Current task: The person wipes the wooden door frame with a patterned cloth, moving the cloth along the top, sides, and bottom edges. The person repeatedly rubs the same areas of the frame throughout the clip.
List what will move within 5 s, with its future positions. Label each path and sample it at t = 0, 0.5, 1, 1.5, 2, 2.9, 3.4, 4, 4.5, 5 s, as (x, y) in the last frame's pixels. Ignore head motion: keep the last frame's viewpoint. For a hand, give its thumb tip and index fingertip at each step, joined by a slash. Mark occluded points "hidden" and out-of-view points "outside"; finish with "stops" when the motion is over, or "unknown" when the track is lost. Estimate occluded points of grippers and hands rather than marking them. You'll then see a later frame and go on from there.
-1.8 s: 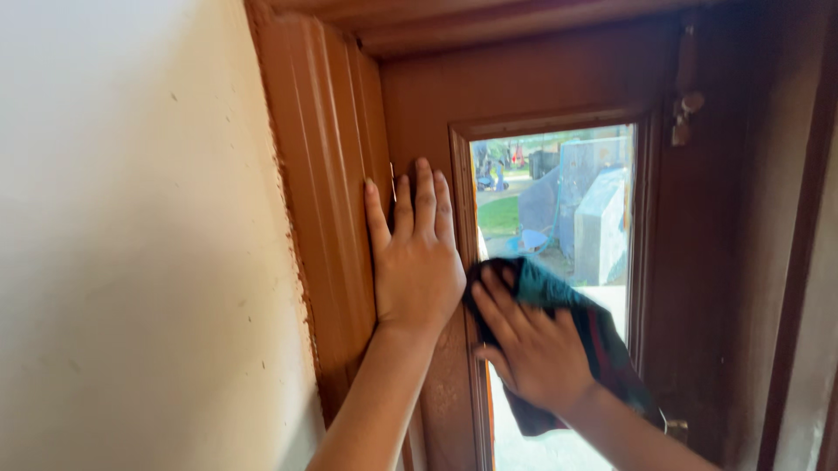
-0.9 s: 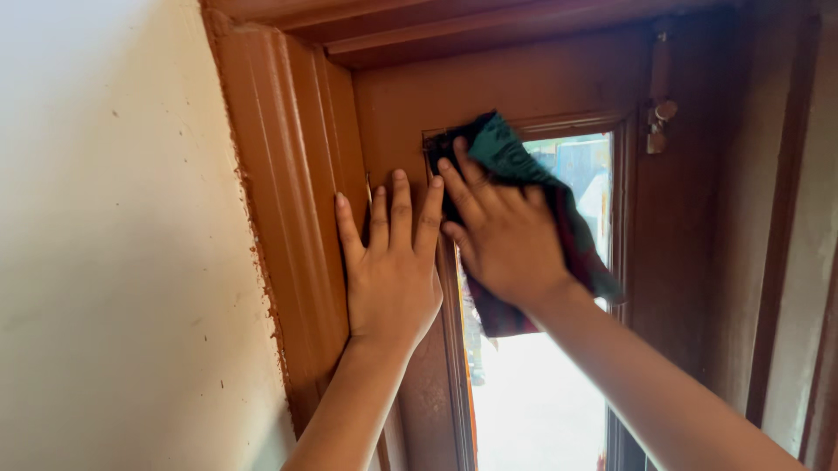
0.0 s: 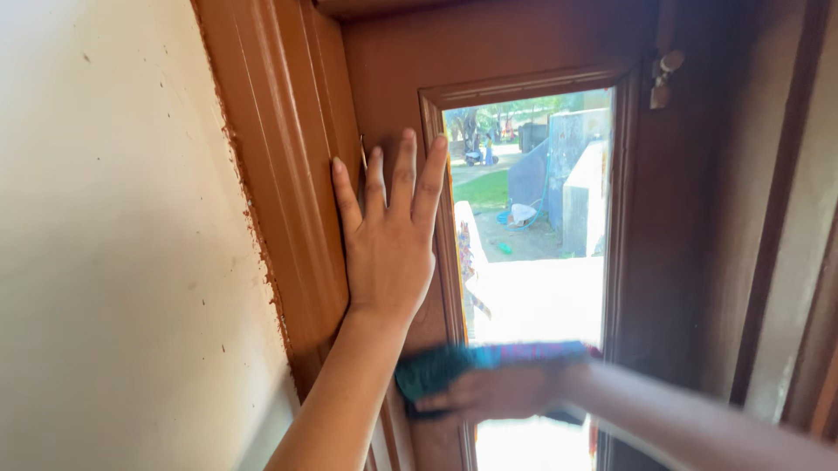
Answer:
dark red and teal patterned cloth: (495, 377) (496, 205) (511, 464) (562, 338) (559, 337) (556, 359) (532, 371) (543, 235) (551, 414) (527, 180)
left hand: (404, 214)/(435, 140) (405, 207)/(453, 147) (482, 255)/(453, 186) (480, 260)/(451, 196) (453, 262)/(428, 211) (436, 269)/(426, 225) (441, 274)/(428, 228) (441, 272)/(428, 228) (440, 278)/(424, 233) (441, 279)/(427, 235)
right hand: (464, 416)/(424, 401) (422, 213)/(424, 154) outside/(448, 453) (503, 336)/(517, 286) (502, 334)/(522, 281) (509, 363)/(498, 316) (487, 374)/(472, 332) (484, 241)/(490, 190) (520, 430)/(487, 399) (459, 176)/(468, 118)

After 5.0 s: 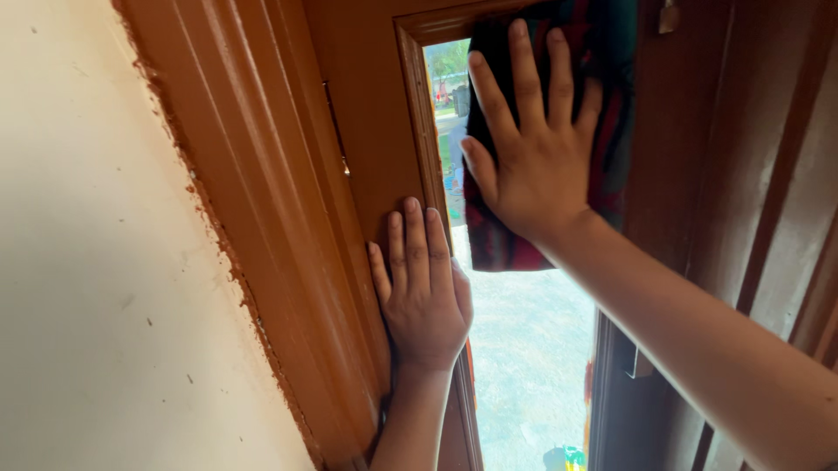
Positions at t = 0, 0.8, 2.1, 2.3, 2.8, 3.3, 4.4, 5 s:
dark red and teal patterned cloth: (547, 137) (557, 391) (559, 314) (563, 391) (563, 257) (519, 123) (570, 222) (574, 110)
left hand: (447, 261)/(428, 210) (451, 260)/(433, 213) (446, 260)/(429, 211) (447, 263)/(430, 214) (449, 263)/(432, 216) (454, 268)/(437, 222) (445, 285)/(429, 230) (473, 287)/(437, 236)
right hand: (464, 137)/(475, 63) (524, 415)/(492, 374) (497, 323)/(512, 260) (504, 397)/(509, 338) (493, 272)/(506, 201) (434, 130)/(444, 45) (514, 245)/(520, 179) (496, 141)/(509, 56)

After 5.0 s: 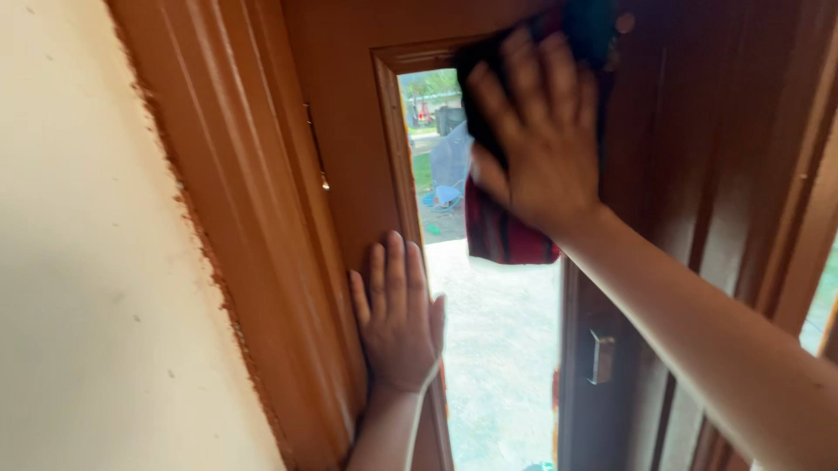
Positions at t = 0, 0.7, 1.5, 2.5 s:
dark red and teal patterned cloth: (530, 133) (540, 152) (585, 154) (556, 360)
left hand: (443, 293)/(410, 245) (436, 307)/(418, 263) (414, 127)/(366, 50) (419, 187)/(407, 104)
right hand: (463, 159)/(473, 84) (480, 149)/(507, 81) (539, 140)/(572, 62) (515, 370)/(460, 340)

